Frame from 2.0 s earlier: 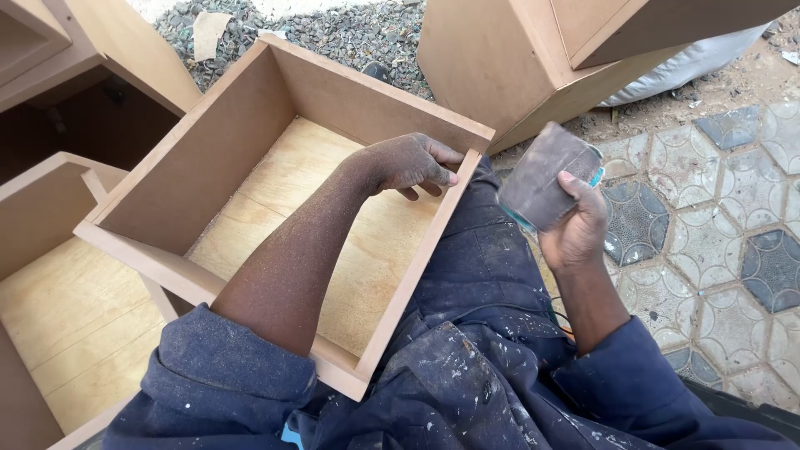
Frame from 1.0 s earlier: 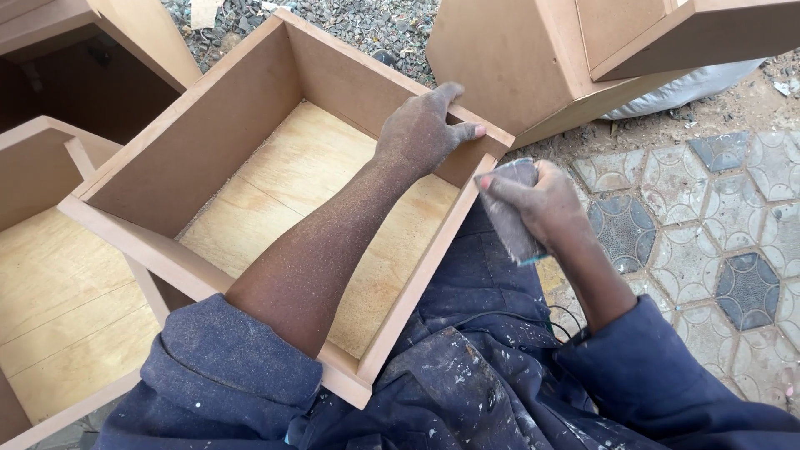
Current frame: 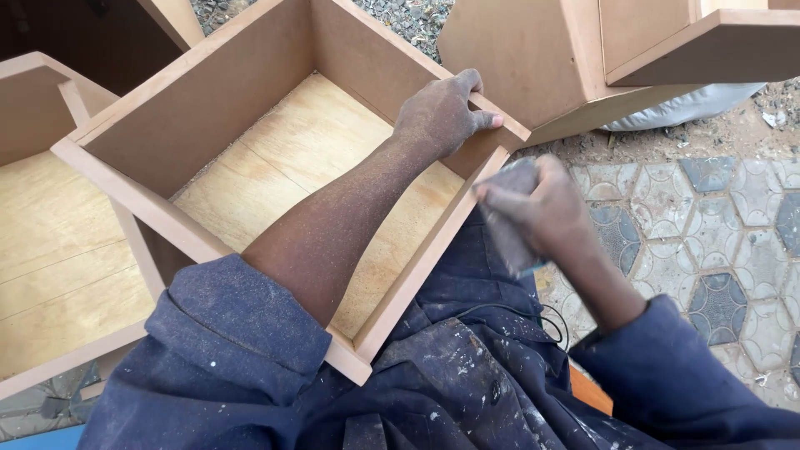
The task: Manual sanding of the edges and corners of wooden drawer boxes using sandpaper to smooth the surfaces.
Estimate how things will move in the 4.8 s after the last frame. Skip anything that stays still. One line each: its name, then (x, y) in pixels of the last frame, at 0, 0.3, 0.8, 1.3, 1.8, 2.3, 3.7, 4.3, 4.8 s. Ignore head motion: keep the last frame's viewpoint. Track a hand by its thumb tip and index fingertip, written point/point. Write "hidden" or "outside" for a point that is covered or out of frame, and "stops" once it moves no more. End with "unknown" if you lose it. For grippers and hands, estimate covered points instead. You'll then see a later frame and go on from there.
wooden drawer box: (298, 175) (299, 175) (295, 177) (293, 176) (287, 178) (287, 180) (293, 169) (326, 165) (328, 138)
folded sandpaper with teal backing: (510, 217) (526, 199) (490, 232) (507, 178) (480, 217) (505, 180) (440, 262) (503, 166) (502, 189)
left hand: (500, 120)/(471, 101) (497, 119)/(471, 98) (499, 121)/(470, 100) (493, 120)/(473, 105) (489, 121)/(470, 106) (489, 119)/(471, 104) (493, 122)/(465, 101) (424, 294)/(368, 261) (391, 260)/(389, 261)
right hand: (480, 191)/(521, 179) (492, 177)/(544, 165) (488, 254)/(472, 204) (514, 203)/(508, 149) (491, 247)/(478, 186) (506, 213)/(505, 149) (451, 277)/(426, 226) (505, 203)/(503, 142) (493, 227)/(507, 159)

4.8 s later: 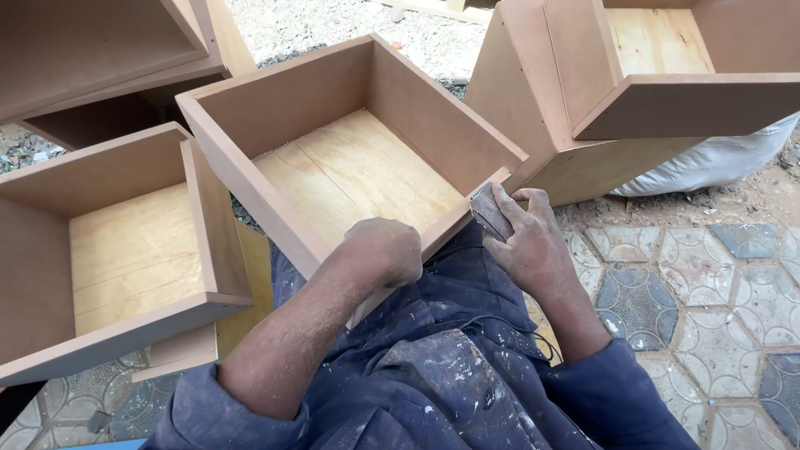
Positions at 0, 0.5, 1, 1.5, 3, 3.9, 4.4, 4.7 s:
wooden drawer box: (352, 169) (368, 150) (370, 163) (351, 161) (333, 165) stops
folded sandpaper with teal backing: (491, 211) (503, 195) (492, 202) (496, 198) (492, 190) (450, 237) (446, 248) (462, 244)
left hand: (398, 267)/(397, 270) (408, 267)/(399, 266) (400, 268)/(401, 262) (403, 262)/(398, 261) (416, 243)/(410, 244) (419, 246)/(416, 225) (417, 250)/(415, 240) (415, 248)/(416, 240)
right hand: (485, 242)/(495, 188) (495, 225)/(509, 161) (484, 235)/(505, 172) (481, 226)/(502, 167) (491, 179)/(489, 155) (443, 240)/(452, 185) (429, 273)/(438, 200) (474, 228)/(467, 197)

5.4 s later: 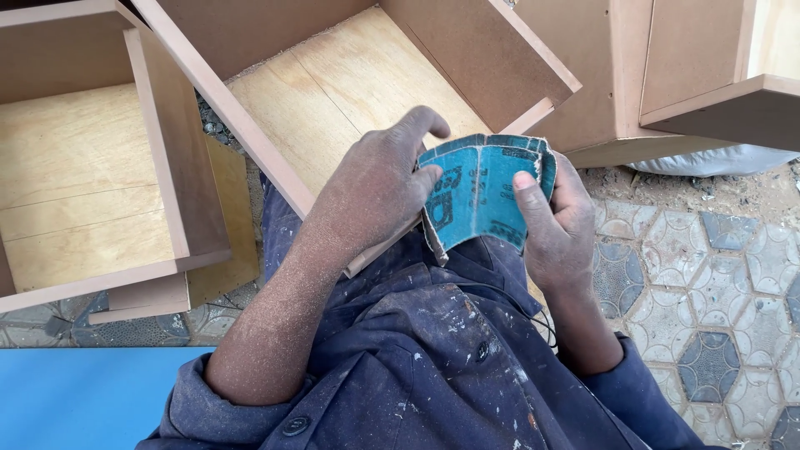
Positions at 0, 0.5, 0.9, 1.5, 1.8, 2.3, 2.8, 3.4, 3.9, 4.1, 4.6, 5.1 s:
folded sandpaper with teal backing: (485, 194) (507, 181) (497, 199) (562, 149) (502, 187) (506, 181) (470, 205) (550, 146) (478, 194) (548, 141) (565, 135) (475, 191)
left hand: (431, 174)/(444, 138) (454, 188)/(462, 141) (444, 186)/(467, 158) (434, 222)/(424, 208) (419, 220)/(418, 216) (420, 208)/(419, 215) (422, 151)/(426, 181) (419, 140)/(422, 168) (422, 143)/(417, 190) (426, 145)/(422, 191) (440, 155)/(405, 205) (439, 141)/(427, 176)
right hand: (520, 177)/(515, 160) (554, 179)/(551, 168) (512, 206)/(509, 189) (519, 133)/(577, 121) (457, 180)/(517, 144) (452, 167)/(523, 134) (412, 191)/(484, 155) (509, 126)/(580, 102) (442, 184)/(501, 143) (512, 121)/(578, 98) (538, 112)/(606, 91) (443, 181)/(501, 136)

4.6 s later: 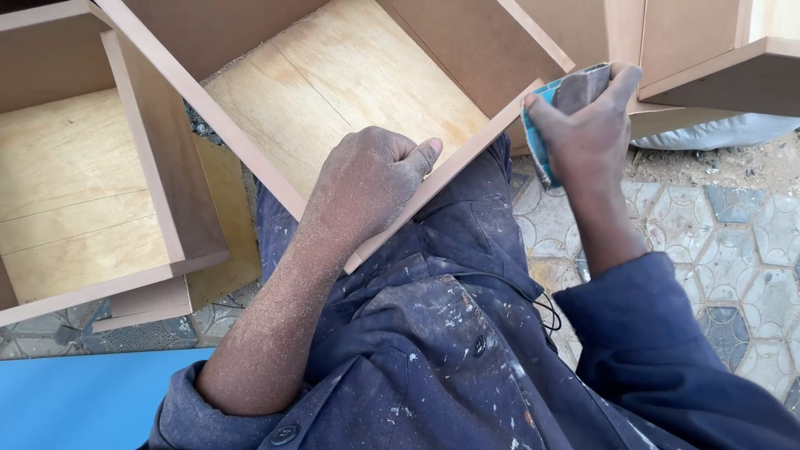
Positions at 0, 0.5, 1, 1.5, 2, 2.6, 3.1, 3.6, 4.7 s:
wooden drawer box: (342, 80) (347, 82) (351, 76) (355, 80) (349, 83) (351, 80) (340, 86) (349, 85) (365, 91)
folded sandpaper with teal backing: (562, 117) (471, 182) (428, 213) (496, 172) (534, 141) (510, 128) (479, 139) (433, 178) (512, 155)
left hand: (432, 145)/(398, 200) (429, 131)/(420, 168) (422, 119)/(417, 160) (442, 144)/(430, 177) (442, 161)/(436, 175) (421, 149)/(420, 172) (408, 136)/(405, 173) (395, 92)/(389, 104) (384, 202)/(390, 191)
right hand: (533, 95)/(604, 68) (437, 173)/(495, 122) (383, 212)/(446, 154) (468, 142)/(508, 136) (524, 103)/(538, 119) (471, 113)/(540, 84) (457, 154)/(484, 101) (412, 172)/(384, 174) (500, 168)/(523, 104)

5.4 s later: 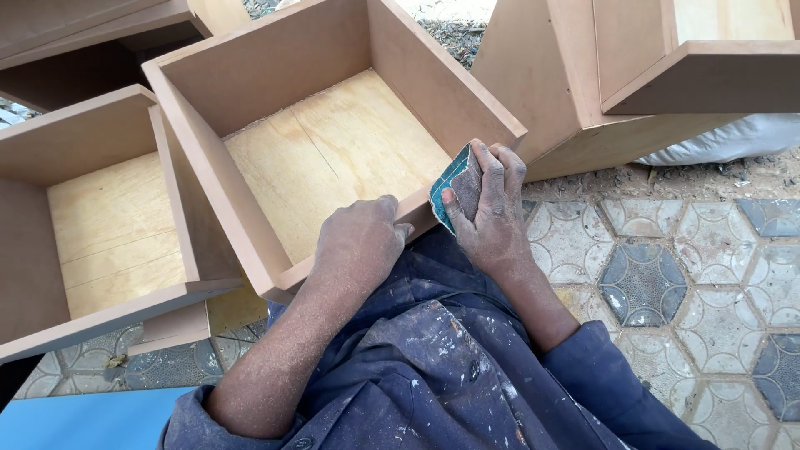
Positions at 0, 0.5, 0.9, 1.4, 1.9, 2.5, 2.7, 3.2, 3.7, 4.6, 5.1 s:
wooden drawer box: (335, 143) (323, 155) (312, 149) (312, 150) (309, 147) (310, 150) (309, 151) (308, 152) (307, 150) (307, 153) (301, 153)
folded sandpaper with teal backing: (460, 188) (464, 185) (472, 201) (482, 202) (488, 195) (481, 201) (479, 204) (488, 206) (488, 206) (481, 139) (486, 141)
left hand: (400, 232)/(387, 226) (412, 223)/(398, 227) (434, 205)/(454, 162) (449, 209)/(451, 188) (450, 216)/(460, 179) (451, 221)/(452, 191) (448, 222)/(451, 192) (449, 222)/(448, 198) (450, 217)/(448, 196) (431, 207)/(413, 206) (431, 206)/(411, 210)
right hand: (445, 192)/(474, 144) (441, 195)/(476, 142) (463, 199)/(495, 173) (490, 198)/(488, 177) (530, 190)/(500, 178) (496, 207)/(508, 162) (485, 213)/(492, 165) (506, 206)/(513, 183) (452, 263)/(467, 188) (485, 179)/(475, 149) (494, 176)/(483, 152)

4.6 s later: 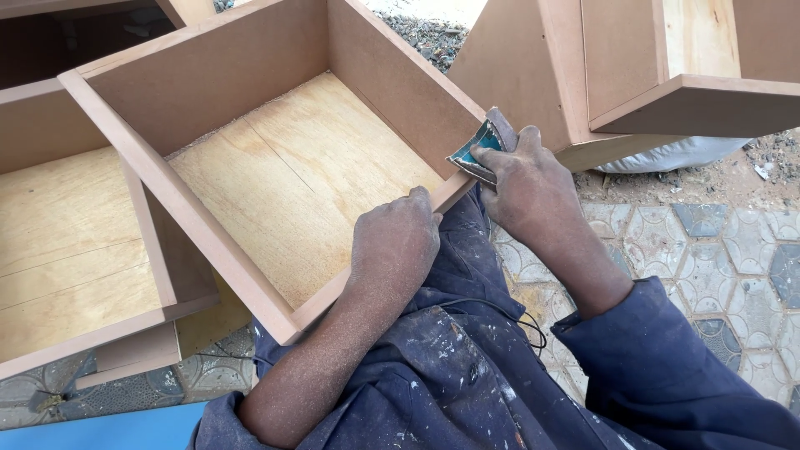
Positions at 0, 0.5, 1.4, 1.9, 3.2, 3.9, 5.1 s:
wooden drawer box: (298, 157) (291, 158) (299, 155) (308, 153) stops
folded sandpaper with teal backing: (485, 146) (491, 149) (473, 137) (487, 136) (487, 169) (484, 163) (497, 229)
left hand: (435, 219)/(413, 215) (435, 218)/(411, 220) (435, 218)/(417, 218) (440, 220)/(418, 221) (441, 220)/(416, 219) (435, 226)/(417, 219) (439, 221)/(424, 179)
right hand: (488, 188)/(477, 156) (498, 186)/(486, 160) (488, 162)/(470, 150) (496, 177)/(484, 153) (499, 208)/(486, 193) (494, 207)/(486, 184) (502, 269)/(495, 253)

